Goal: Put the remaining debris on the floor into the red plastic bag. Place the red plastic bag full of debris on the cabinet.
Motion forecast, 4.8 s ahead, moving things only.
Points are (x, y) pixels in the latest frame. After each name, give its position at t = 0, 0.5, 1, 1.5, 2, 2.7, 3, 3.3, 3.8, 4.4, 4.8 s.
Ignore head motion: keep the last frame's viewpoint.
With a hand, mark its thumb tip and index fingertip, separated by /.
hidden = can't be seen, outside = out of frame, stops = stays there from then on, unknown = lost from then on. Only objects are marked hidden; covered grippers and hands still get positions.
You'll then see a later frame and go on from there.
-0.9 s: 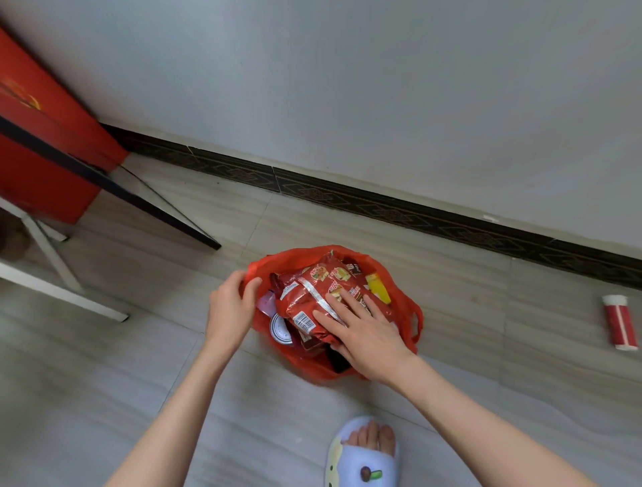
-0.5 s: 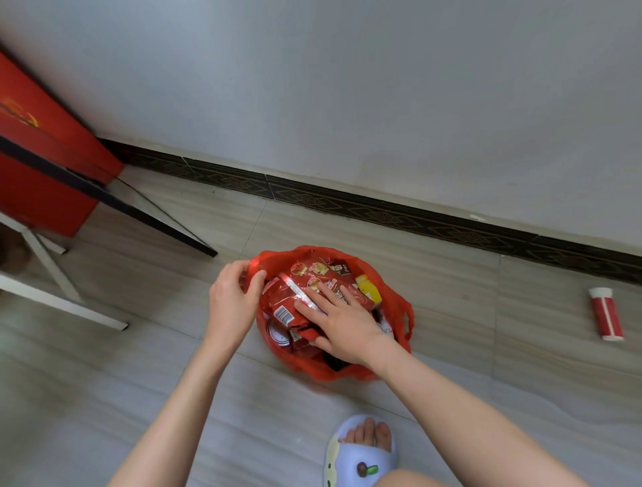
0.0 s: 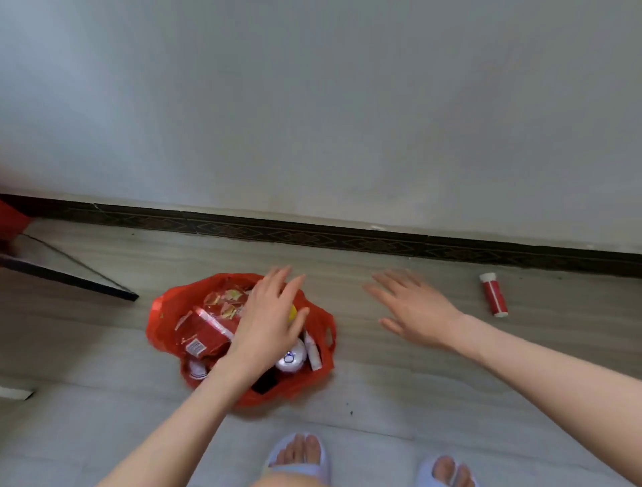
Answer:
red plastic bag: (241, 336) (241, 336) (241, 336) (241, 336) (241, 336) (263, 336) (266, 335) (268, 333) (269, 335) (219, 323) (25, 414)
red tube with white cap: (494, 295) (496, 289) (471, 300) (357, 333) (218, 318) (212, 316) (212, 316) (209, 326) (217, 319) hidden hidden
left hand: (303, 309)/(298, 281) (387, 334)/(390, 291) (387, 326)/(385, 291) (294, 365)/(298, 342) (170, 314)/(143, 285) (184, 328)/(184, 331) (192, 337)/(186, 347) (180, 372)/(181, 375) (200, 335)/(200, 328) (28, 322)/(7, 324) unknown
right hand: (376, 316)/(363, 278) (492, 302)/(502, 283) (473, 312)/(479, 311) (361, 351)/(362, 340) (227, 321)/(230, 299) (336, 328)/(346, 326) (332, 337)/(328, 347) (340, 340)/(335, 352) (333, 344)/(324, 342) (280, 248)/(257, 243) unknown

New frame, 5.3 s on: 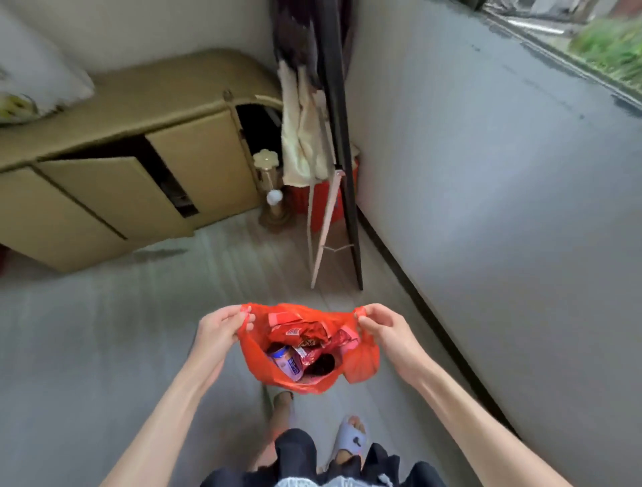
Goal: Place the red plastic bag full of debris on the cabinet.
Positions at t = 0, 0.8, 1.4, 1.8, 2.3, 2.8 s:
red plastic bag: (306, 347) (4, 246) outside outside outside outside
left hand: (244, 316)/(252, 308) outside outside outside outside outside
right hand: (357, 320)/(353, 321) (40, 170)/(22, 175) outside outside outside outside

